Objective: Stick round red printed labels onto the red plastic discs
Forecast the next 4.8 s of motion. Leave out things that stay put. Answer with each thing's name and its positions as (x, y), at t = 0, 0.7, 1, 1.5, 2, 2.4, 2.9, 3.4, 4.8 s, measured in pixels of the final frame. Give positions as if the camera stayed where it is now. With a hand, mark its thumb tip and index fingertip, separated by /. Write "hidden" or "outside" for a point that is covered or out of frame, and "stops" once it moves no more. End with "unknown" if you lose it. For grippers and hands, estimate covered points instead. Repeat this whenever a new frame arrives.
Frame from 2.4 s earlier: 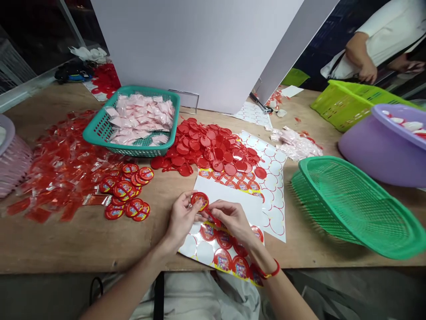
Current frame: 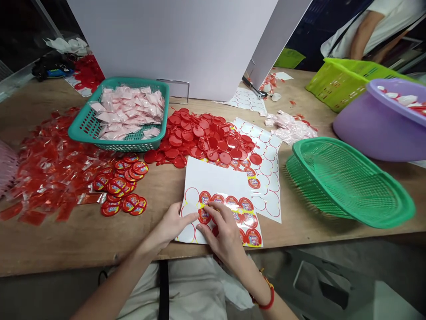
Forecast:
white sheet of round red labels: (220, 202) (214, 216) (210, 209) (207, 202) (204, 192) (204, 194) (210, 208) (209, 205) (208, 201)
round red printed label: (205, 197) (210, 205) (200, 196) (197, 200) (197, 219) (196, 235) (196, 254) (184, 243) (194, 243)
round red printed label: (218, 200) (219, 201) (219, 201) hidden hidden hidden (211, 253) hidden hidden
left hand: (202, 214)/(202, 207) (199, 223)/(186, 180) (190, 209)/(172, 169) (189, 210)/(188, 189) (190, 217)/(191, 221) (188, 224)/(195, 228) (181, 255)/(183, 255) (181, 253)/(186, 266) (184, 245)/(184, 218)
right hand: (200, 223)/(200, 209) (219, 199)/(211, 192) (228, 200)/(228, 178) (203, 226)/(204, 200) (207, 224)/(200, 220) (203, 232)/(201, 240) (222, 259)/(211, 248) (191, 265)/(187, 254) (195, 248)/(192, 251)

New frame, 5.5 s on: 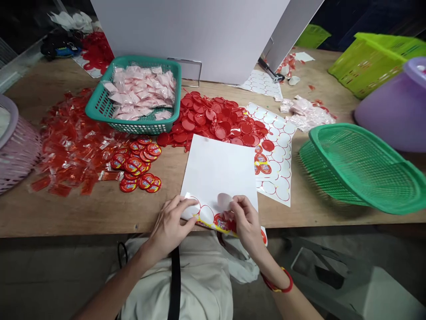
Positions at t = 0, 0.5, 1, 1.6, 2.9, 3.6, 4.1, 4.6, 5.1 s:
white sheet of round red labels: (220, 182) (219, 183) (220, 191) stops
round red printed label: (225, 202) (210, 205) (228, 175) (257, 169) (233, 173) (214, 178) (213, 178) (215, 178) (218, 170)
red plastic disc with stem: hidden hidden hidden (210, 170) (214, 179) (214, 180) (213, 180) (215, 180) (218, 170)
round red printed label: (221, 221) (224, 224) (227, 228) stops
left hand: (193, 216)/(198, 202) (204, 202)/(204, 214) (194, 123)/(202, 120) (202, 165)/(207, 170) (212, 185)/(218, 163) (210, 188)/(216, 160) (210, 188)/(215, 162) (211, 184)/(216, 178) (225, 167)/(213, 164)
right hand: (232, 200)/(232, 207) (214, 213)/(216, 198) (219, 198)/(227, 181) (241, 186)/(250, 177) (237, 178)/(234, 180) (220, 177)/(219, 181) (219, 178)/(217, 182) (214, 178)/(216, 184) (226, 174)/(221, 176)

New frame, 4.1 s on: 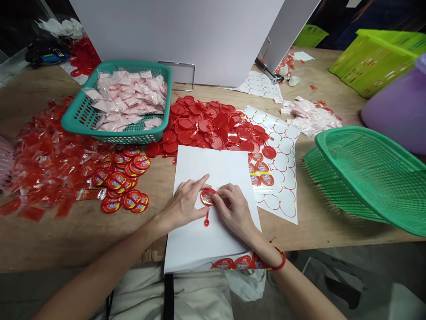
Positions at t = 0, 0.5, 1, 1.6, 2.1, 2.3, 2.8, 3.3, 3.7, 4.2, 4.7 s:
white sheet of round red labels: (213, 212) (213, 212) (213, 212) (213, 212) (213, 212) (213, 212) (213, 212) (213, 212) (213, 212) (215, 215) (222, 195)
round red printed label: (208, 196) (210, 196) (211, 187) (209, 191) (215, 191) (208, 188) (207, 192) (208, 195) (153, 164) (141, 160) (141, 160)
red plastic disc with stem: (208, 197) (210, 197) (211, 187) (209, 192) (215, 192) (208, 189) (207, 192) (208, 195) (153, 164) (141, 160) (141, 160)
round red printed label: (224, 264) (224, 264) (224, 264) hidden hidden hidden hidden hidden hidden hidden (226, 233)
left hand: (205, 205)/(210, 176) (206, 202)/(211, 195) (220, 184)/(207, 179) (219, 193)/(204, 188) (217, 193)/(210, 185) (215, 192)/(211, 181) (214, 195)/(214, 189) (214, 197)/(217, 194) (166, 170)/(172, 164) (187, 230)/(191, 236) (202, 234)/(195, 209)
right hand: (215, 194)/(213, 199) (209, 195)/(211, 201) (222, 192)/(217, 194) (218, 191)/(218, 199) (219, 196)/(218, 198) (216, 194)/(216, 196) (215, 196)/(216, 200) (217, 199)/(217, 203) (224, 181)/(218, 176) (225, 317)/(206, 250) (222, 220)/(220, 222)

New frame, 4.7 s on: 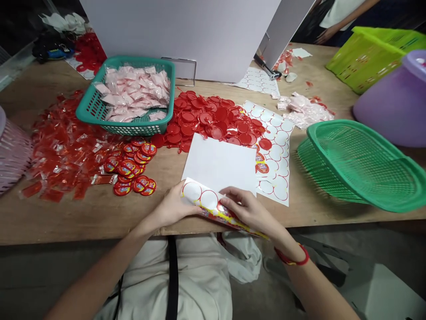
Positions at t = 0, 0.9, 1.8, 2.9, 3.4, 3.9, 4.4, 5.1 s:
white sheet of round red labels: (221, 180) (214, 179) (214, 182) (214, 183) (210, 189) stops
round red printed label: (224, 208) hidden (208, 223) hidden (202, 211) (215, 200) (246, 154) (249, 158)
left hand: (204, 212)/(197, 192) (206, 216)/(209, 218) (200, 227)/(206, 228) (197, 232)/(197, 234) unknown
right hand: (221, 199)/(219, 202) (217, 219)/(213, 222) (212, 228)/(210, 236) (215, 222)/(217, 230) (208, 215)/(204, 215) (229, 204)/(221, 198) (228, 174)/(242, 156) (235, 174)/(245, 159)

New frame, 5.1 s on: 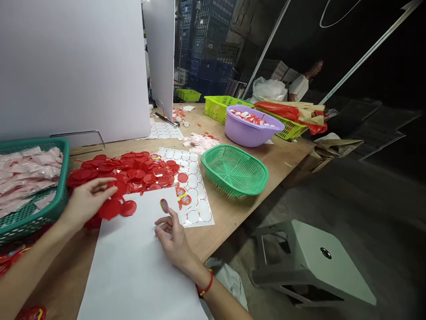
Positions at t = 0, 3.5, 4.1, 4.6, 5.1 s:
round red printed label: (164, 205) hidden hidden (180, 220) (170, 239)
red plastic disc with stem: (110, 209) hidden hidden (135, 262) (143, 261)
red plastic disc with stem: (128, 208) hidden hidden (119, 216) (119, 216)

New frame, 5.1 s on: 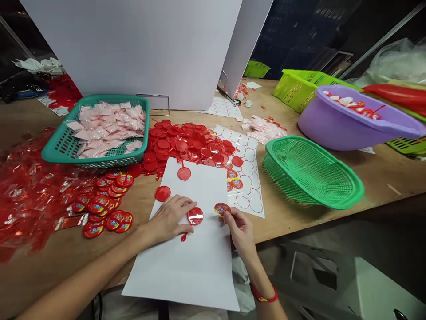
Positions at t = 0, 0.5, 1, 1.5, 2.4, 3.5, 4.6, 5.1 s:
round red printed label: (222, 209) (226, 200) (221, 193) (223, 198) (204, 210) (202, 214) (202, 215) (200, 212)
red plastic disc with stem: (195, 216) (204, 212) (203, 211) (199, 217) (201, 215) (202, 215) (202, 217) (200, 213)
left hand: (191, 226)/(198, 206) (207, 219)/(209, 212) (203, 208)/(203, 204) (193, 225)/(202, 219) (201, 216)/(202, 202) (200, 228)/(209, 197) (196, 225)/(203, 214) (203, 210)/(199, 204)
right hand: (224, 212)/(222, 214) (225, 208)/(225, 208) (215, 208)/(221, 198) (223, 205)/(222, 204) (210, 212)/(205, 215) (208, 215)/(207, 219) (201, 215)/(205, 207) (208, 223)/(204, 229)

